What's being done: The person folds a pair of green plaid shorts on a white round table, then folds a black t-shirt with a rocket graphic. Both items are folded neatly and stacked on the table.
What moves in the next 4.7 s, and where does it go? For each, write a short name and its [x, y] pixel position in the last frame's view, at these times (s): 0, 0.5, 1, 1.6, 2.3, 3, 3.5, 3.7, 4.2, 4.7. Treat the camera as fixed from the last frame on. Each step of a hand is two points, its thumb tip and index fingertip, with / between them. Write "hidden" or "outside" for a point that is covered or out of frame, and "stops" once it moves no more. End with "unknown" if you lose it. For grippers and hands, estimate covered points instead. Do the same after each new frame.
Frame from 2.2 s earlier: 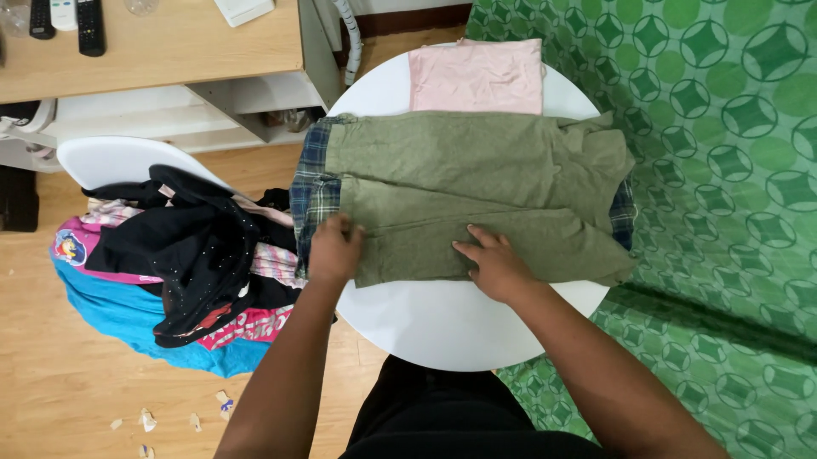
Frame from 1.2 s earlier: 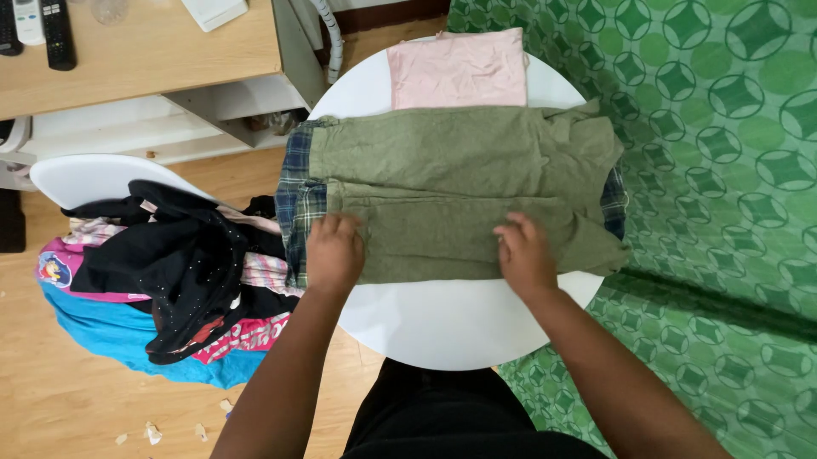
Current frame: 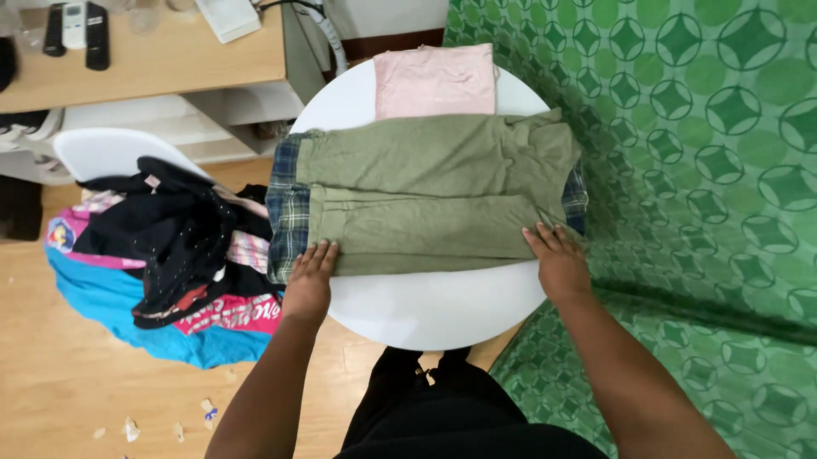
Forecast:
olive green garment with plaid trim: [428, 195] [423, 223] [429, 230] [434, 244] [421, 228] [422, 232] [424, 237] [422, 237] [420, 245] [424, 260]
left hand: [321, 272]/[333, 243] [324, 311]/[334, 281] [341, 321]/[343, 285] [328, 314]/[326, 287] [319, 225]/[316, 205] [322, 199]/[306, 169] [314, 199]/[313, 190] [312, 199]/[307, 192] [297, 222]/[289, 217] [299, 275]/[298, 264]
right hand: [551, 252]/[526, 229] [550, 270]/[523, 251] [554, 278]/[527, 266] [556, 253]/[542, 246] [516, 182]/[505, 171] [503, 164]/[506, 135] [511, 170]/[517, 161] [515, 169]/[521, 159] [534, 186]/[538, 172] [538, 245]/[529, 234]

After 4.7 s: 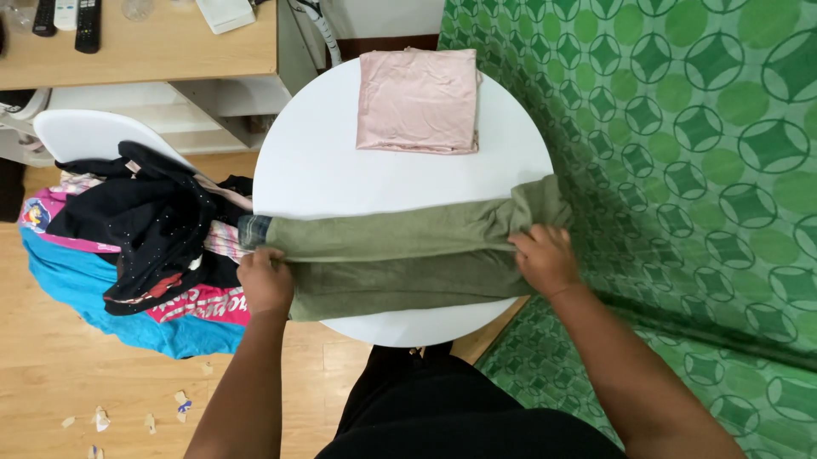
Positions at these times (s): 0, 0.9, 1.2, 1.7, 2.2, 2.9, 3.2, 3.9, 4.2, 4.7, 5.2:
olive green garment with plaid trim: [406, 259] [418, 266] [417, 266] [419, 266] [421, 265] [427, 271] [423, 269] [416, 266] [413, 266] [408, 264] [407, 260]
left hand: [278, 266]/[278, 255] [465, 292]/[471, 254] [469, 303]/[468, 267] [464, 304]/[470, 268] [465, 297]/[466, 264] [341, 259]/[379, 256] [353, 264]/[357, 267] [315, 273]/[313, 263] [332, 276]/[338, 253] [287, 260]/[295, 238] [285, 263]/[289, 241]
right hand: [521, 250]/[513, 239] [553, 252]/[557, 245] [554, 245]/[572, 236] [602, 233]/[601, 231] [683, 255]/[733, 243] [460, 334]/[444, 314] [494, 281]/[465, 268] [512, 248]/[500, 225] [518, 233]/[507, 209] [531, 225]/[524, 219] [520, 205]/[522, 198]

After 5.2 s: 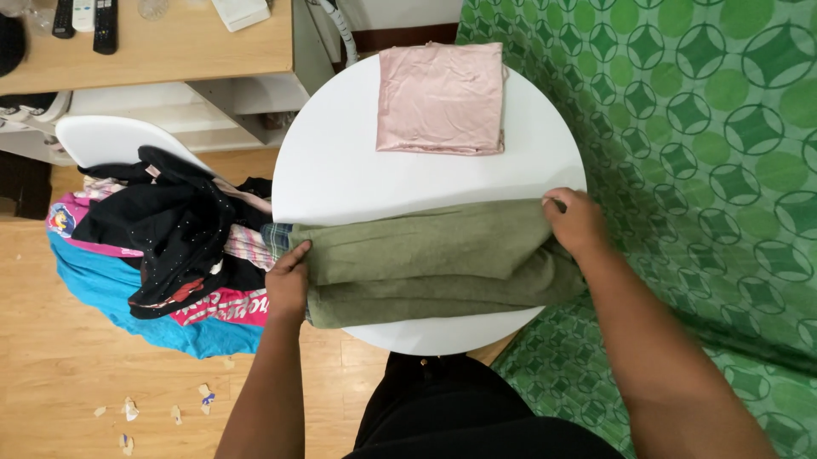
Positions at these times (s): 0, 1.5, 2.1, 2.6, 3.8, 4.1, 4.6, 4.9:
olive green garment with plaid trim: [426, 263] [445, 240] [451, 238] [409, 246] [463, 239] [463, 240] [444, 236] [419, 234]
left hand: [304, 266]/[307, 243] [345, 248]/[290, 246] [343, 248]/[324, 262] [274, 245]/[259, 248] [373, 253]/[355, 224] [397, 262]/[383, 229] [368, 251]/[359, 214] [369, 239]/[362, 199]
right hand: [545, 205]/[547, 197] [508, 228]/[504, 203] [443, 264]/[427, 241] [437, 277]/[424, 254] [465, 254]/[476, 225] [437, 271]/[435, 238] [469, 250]/[456, 240] [506, 224]/[493, 230]

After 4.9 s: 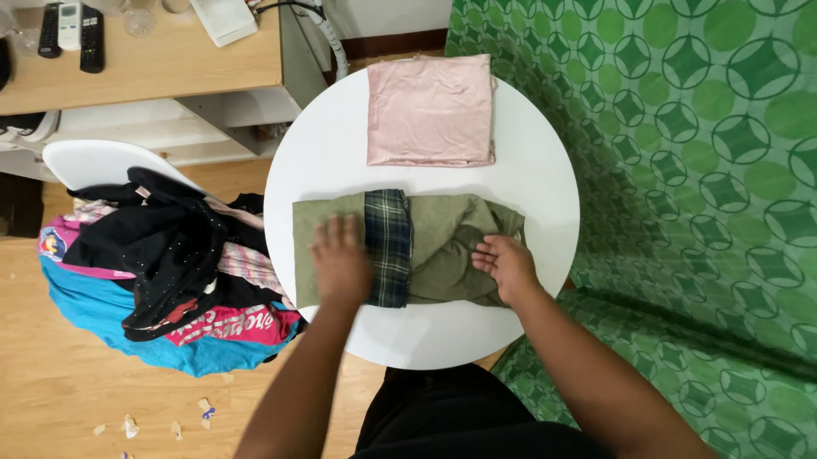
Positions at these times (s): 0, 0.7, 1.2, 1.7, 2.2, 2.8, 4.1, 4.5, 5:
olive green garment with plaid trim: [411, 249] [417, 249] [412, 249] [412, 249] [411, 249] [418, 249] [475, 254] [471, 253] [482, 254]
left hand: [360, 256]/[351, 216] [418, 279]/[408, 238] [418, 280]/[407, 237] [338, 248]/[329, 226] [318, 259]/[285, 261] [352, 241]/[323, 233] [455, 277]/[454, 237] [452, 278]/[451, 231] [470, 255]/[451, 244]
right hand: [497, 236]/[484, 242] [537, 218]/[535, 217] [432, 260]/[431, 225] [434, 279]/[427, 245] [443, 275]/[437, 242] [460, 243]/[462, 220] [485, 272]/[492, 239] [479, 274]/[488, 241] [485, 267]/[493, 238]

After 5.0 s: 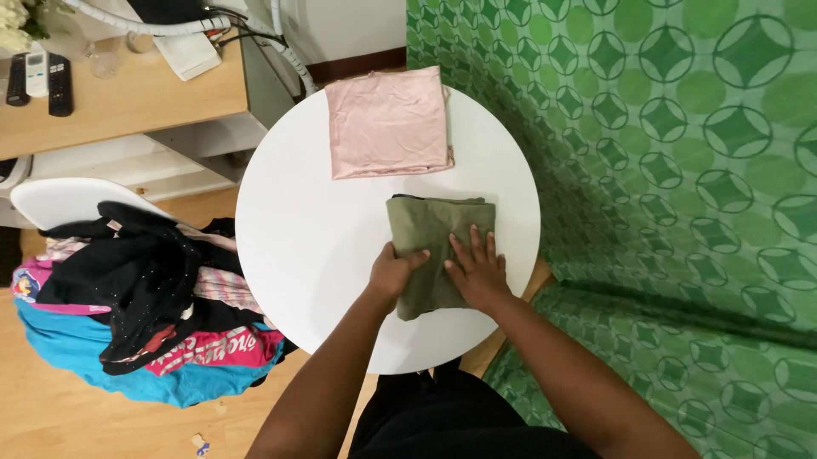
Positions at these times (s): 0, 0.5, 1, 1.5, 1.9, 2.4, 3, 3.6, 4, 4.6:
olive green garment with plaid trim: [440, 252] [464, 264] [464, 276] [415, 281] [352, 276] [341, 261] [363, 210] [380, 131] [378, 114] [371, 110]
left hand: [425, 253]/[410, 246] [460, 267]/[455, 239] [440, 292]/[445, 251] [364, 308]/[387, 270] [286, 300]/[324, 264] [267, 264]/[299, 247] [293, 205]/[303, 201] [324, 127]/[309, 109] [339, 131]/[339, 108] [336, 143]/[320, 113]
right hand: [446, 265]/[453, 237] [497, 247]/[498, 228] [520, 253]/[477, 257] [476, 256]/[449, 252] [413, 245]/[387, 246] [398, 244]/[388, 235] [409, 195]/[408, 187] [420, 115]/[424, 109] [410, 109]/[429, 88] [406, 127]/[418, 98]

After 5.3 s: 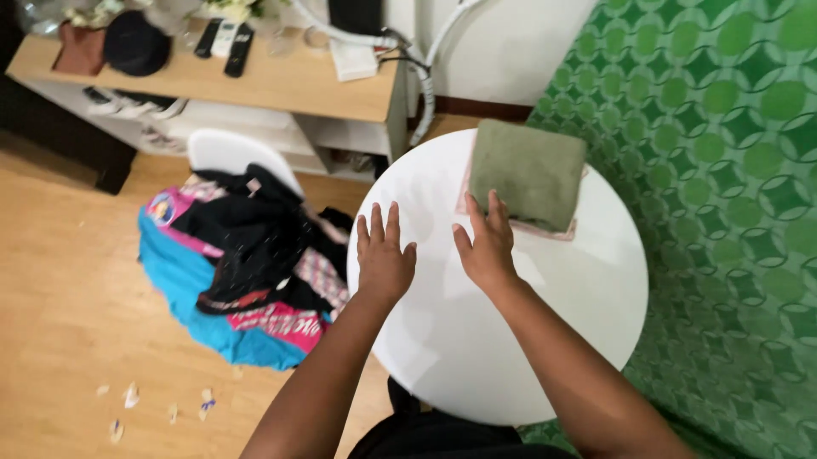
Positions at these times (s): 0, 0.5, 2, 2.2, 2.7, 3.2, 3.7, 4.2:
black t-shirt with rocket graphic: [250, 238] [250, 238] [250, 238] [250, 238] [250, 238] [250, 238] [236, 253] [194, 224]
left hand: [414, 248]/[393, 204] [343, 302]/[314, 263] [334, 354]/[305, 314] [307, 343]/[282, 302] [240, 317]/[226, 282] [222, 309]/[209, 275] [207, 296]/[183, 264] [137, 229]/[136, 208]
right hand: [455, 230]/[469, 195] [373, 281]/[379, 242] [350, 355]/[333, 313] [330, 341]/[314, 306] [279, 309]/[270, 282] [269, 275]/[261, 261] [198, 256]/[184, 255] [184, 260]/[177, 219]

